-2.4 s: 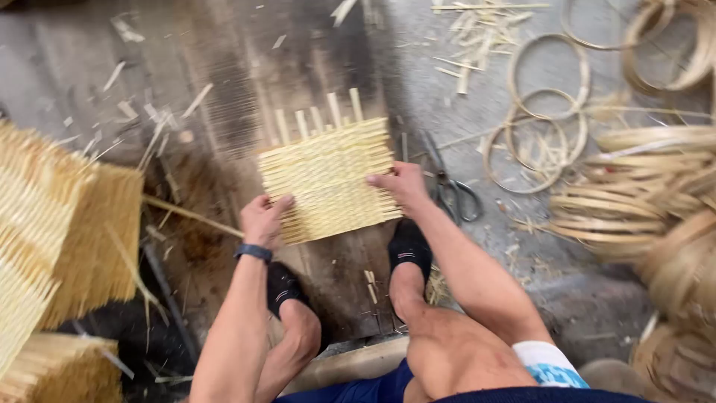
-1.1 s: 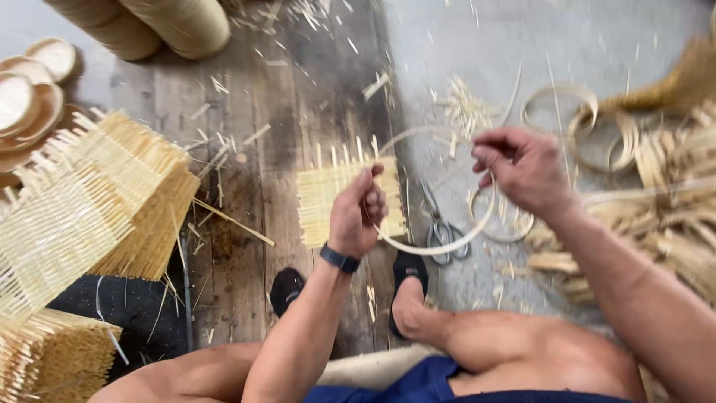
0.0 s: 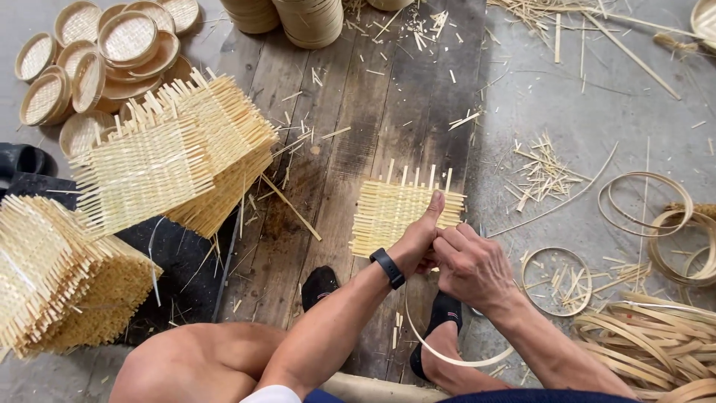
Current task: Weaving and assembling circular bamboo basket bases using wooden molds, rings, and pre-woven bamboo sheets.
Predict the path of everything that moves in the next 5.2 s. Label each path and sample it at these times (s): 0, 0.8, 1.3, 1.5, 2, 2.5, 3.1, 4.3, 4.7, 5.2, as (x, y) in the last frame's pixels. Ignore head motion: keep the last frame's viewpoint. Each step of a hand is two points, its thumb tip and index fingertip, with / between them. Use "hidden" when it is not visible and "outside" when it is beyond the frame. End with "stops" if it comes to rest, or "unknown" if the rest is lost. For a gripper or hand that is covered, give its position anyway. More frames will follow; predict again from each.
woven bamboo sheet: (403, 218) (403, 218) (403, 218) (403, 218) (403, 218) (403, 218) (407, 212) (406, 208) (394, 197) (388, 215)
thin bamboo ring: (461, 308) (429, 210) (406, 217) (394, 230) (393, 223) (398, 223) (400, 223) (401, 224) (386, 234) (378, 238)
left hand: (435, 192)/(434, 245) (383, 171)/(386, 188) (370, 197)/(369, 196) (359, 219)/(357, 214) (358, 214)/(355, 208) (360, 217)/(357, 210) (407, 185)/(407, 177) (407, 175)/(405, 176) (389, 189)/(389, 192) (386, 198)/(383, 190)
right hand: (449, 255)/(447, 256) (485, 186)/(472, 202) (444, 212)/(447, 208) (434, 220)/(438, 215) (431, 216)/(435, 214) (432, 219)/(437, 216) (389, 252)/(390, 252) (382, 248)/(385, 249) (398, 182)/(405, 175) (455, 177)/(451, 175)

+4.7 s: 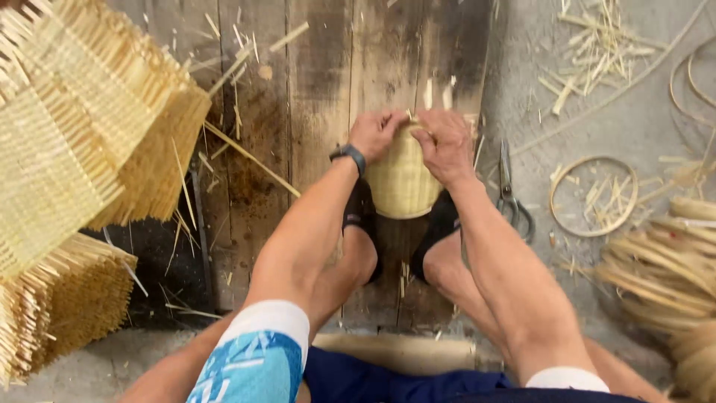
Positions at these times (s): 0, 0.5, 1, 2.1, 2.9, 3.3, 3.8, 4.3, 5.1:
woven bamboo sheet: (405, 168) (399, 186) (431, 174) (447, 168) (442, 180) (442, 176) (442, 182) (431, 179) (433, 174)
thin bamboo ring: (405, 168) (396, 175) (408, 157) (426, 161) (424, 175) (425, 172) (427, 179) (419, 176) (425, 172)
round wooden mold: hidden hidden (407, 158) (429, 161) (428, 176) (429, 172) (432, 178) (423, 177) (429, 174)
large metal scissors: (508, 197) (508, 197) (501, 194) (486, 163) (487, 165) (487, 169) (480, 168) (479, 171) (482, 163)
left hand: (403, 115)/(404, 116) (399, 133)/(395, 119) (404, 217)/(420, 207) (446, 184)/(439, 132) (417, 207)/(458, 166) (448, 192)/(425, 141) (444, 207)/(442, 149) (428, 212)/(451, 159) (448, 202)/(430, 144)
right hand: (412, 123)/(423, 108) (504, 99)/(496, 94) (492, 236)/(514, 220) (479, 187)/(510, 175) (493, 185)/(516, 175) (489, 187)/(516, 176) (480, 181)/(512, 177) (501, 177)/(511, 172) (484, 174)/(512, 166)

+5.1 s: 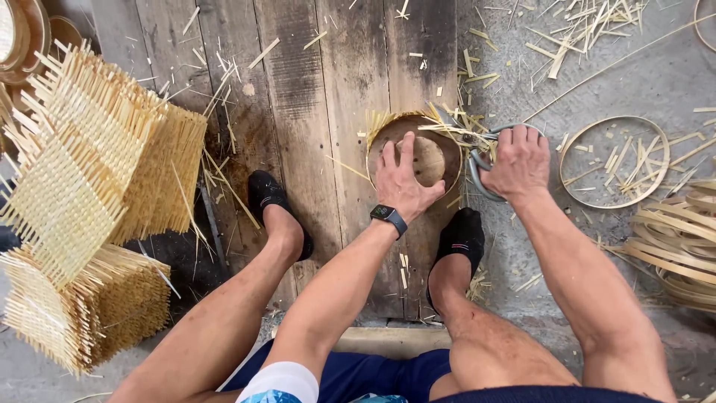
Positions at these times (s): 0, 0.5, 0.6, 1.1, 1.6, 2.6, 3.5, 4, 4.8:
woven bamboo sheet: (414, 159) (408, 161) (407, 160) (412, 163) (416, 165) (416, 165) (426, 174) (428, 175) (431, 169)
thin bamboo ring: (414, 159) (408, 161) (407, 160) (412, 163) (416, 165) (416, 165) (426, 174) (428, 175) (431, 169)
round wooden mold: (416, 160) (411, 163) (408, 162) (412, 164) (413, 167) (413, 167) (425, 175) (427, 176) (430, 166)
large metal scissors: (477, 143) (482, 147) (483, 149) (489, 150) (537, 140) (525, 174) (530, 142) stops
left hand: (438, 185)/(408, 132) (420, 200)/(422, 139) (429, 193)/(418, 132) (429, 195)/(429, 137) (367, 150)/(344, 136) (366, 131)/(357, 128) (428, 129)/(423, 126) (420, 124)/(417, 120) (403, 193)/(406, 189)
right hand: (480, 153)/(509, 141) (502, 152)/(515, 148) (505, 158)/(521, 156) (512, 156)/(526, 155) (527, 164)/(554, 161) (509, 204)/(525, 195) (484, 171)/(498, 156) (470, 171)/(472, 168) (464, 193)/(460, 193)

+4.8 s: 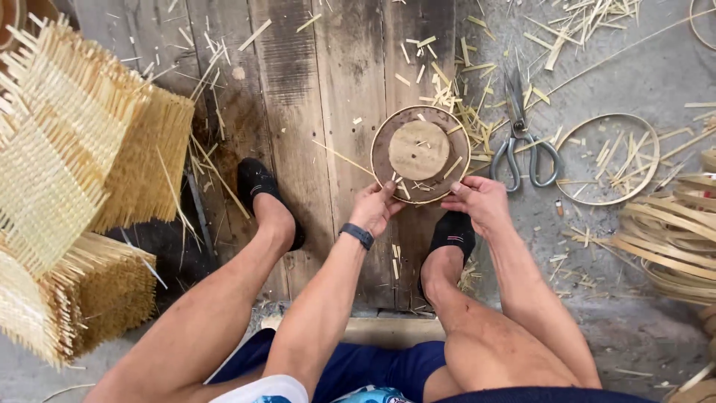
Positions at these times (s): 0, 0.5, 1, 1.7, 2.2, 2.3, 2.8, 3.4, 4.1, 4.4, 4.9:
woven bamboo sheet: (421, 154) (430, 146) (398, 162) (362, 110) (344, 75) (335, 58) (343, 102) (360, 119) (387, 195) (392, 197) (400, 198)
thin bamboo ring: (421, 154) (430, 146) (398, 162) (362, 110) (344, 75) (335, 58) (343, 102) (360, 119) (387, 195) (392, 197) (400, 198)
round wooden mold: (420, 152) (440, 161) (442, 181) (489, 174) (494, 189) (497, 192) (404, 179) (413, 198) stops
left hand: (391, 179)/(395, 175) (390, 178)/(392, 170) (368, 127)/(371, 131) (366, 178)/(378, 156) (344, 139)/(356, 116) (337, 127)/(351, 104) (375, 148)/(374, 127) (383, 77)/(387, 61) (376, 123)/(382, 125) (380, 126)/(388, 131) (390, 117)/(390, 127)
right hand: (453, 180)/(449, 180) (459, 175)/(479, 157) (448, 191)/(461, 160) (508, 196)/(496, 163) (507, 202)/(498, 168) (509, 207)/(499, 181) (383, 211)/(395, 151) (401, 102)/(405, 83) (406, 125)/(400, 131) (414, 135)/(407, 135) (421, 123)/(410, 129)

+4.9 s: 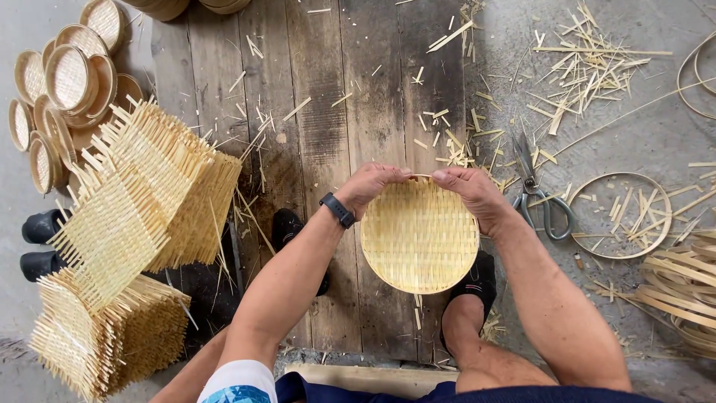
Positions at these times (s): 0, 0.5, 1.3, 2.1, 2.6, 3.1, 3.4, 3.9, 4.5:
woven bamboo sheet: (420, 235) (419, 232) (394, 146) (407, 155) (405, 158) outside stops
thin bamboo ring: (420, 235) (419, 232) (394, 146) (407, 155) (405, 158) outside stops
round wooden mold: (431, 246) (431, 246) (431, 246) (431, 246) (431, 246) (431, 246) (431, 252) (429, 206) (431, 173)
woven bamboo sheet: (110, 241) (110, 241) (110, 241) (110, 241) (110, 241) (110, 241) (110, 241) (110, 241) (119, 216)
left hand: (408, 172)/(409, 181) (405, 170)/(412, 177) (351, 124)/(349, 123) (359, 151)/(361, 145) (362, 164)/(364, 163) (431, 75)/(426, 62) (314, 173)/(309, 153) (393, 201)/(386, 183) (158, 272)/(115, 225)
right hand: (435, 175)/(426, 182) (435, 174)/(429, 178) (503, 204)/(488, 204) (447, 172)/(442, 167) (489, 206)/(480, 202) (517, 247)/(509, 242) (420, 295)/(424, 226) (473, 189)/(450, 180) (456, 197)/(456, 205)

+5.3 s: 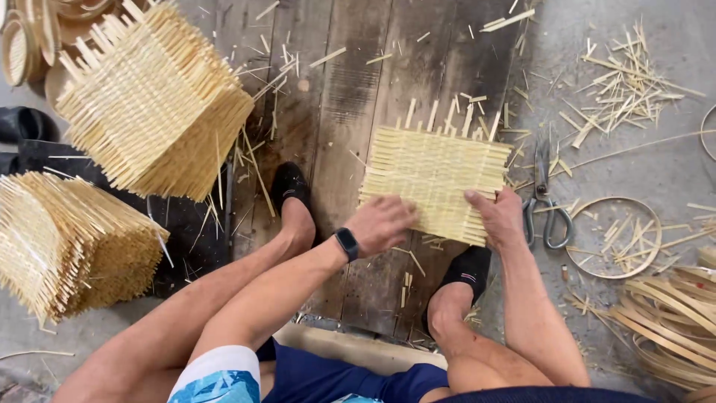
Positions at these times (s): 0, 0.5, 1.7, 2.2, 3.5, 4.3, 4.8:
thin bamboo ring: (612, 237) (612, 237) (474, 196) (513, 254) (468, 195) (456, 159) (442, 172)
left hand: (402, 239)/(418, 213) (385, 170)/(380, 164) (450, 157)/(459, 162) (464, 154)/(442, 218) (428, 156)/(416, 173) (397, 144)/(405, 141) (395, 170)/(392, 156)
right hand: (468, 194)/(472, 180) (467, 186)/(473, 180) (551, 273)/(570, 244) (457, 225)/(458, 212) (523, 173)/(538, 211) (505, 189)/(509, 177) (485, 181)/(492, 172)

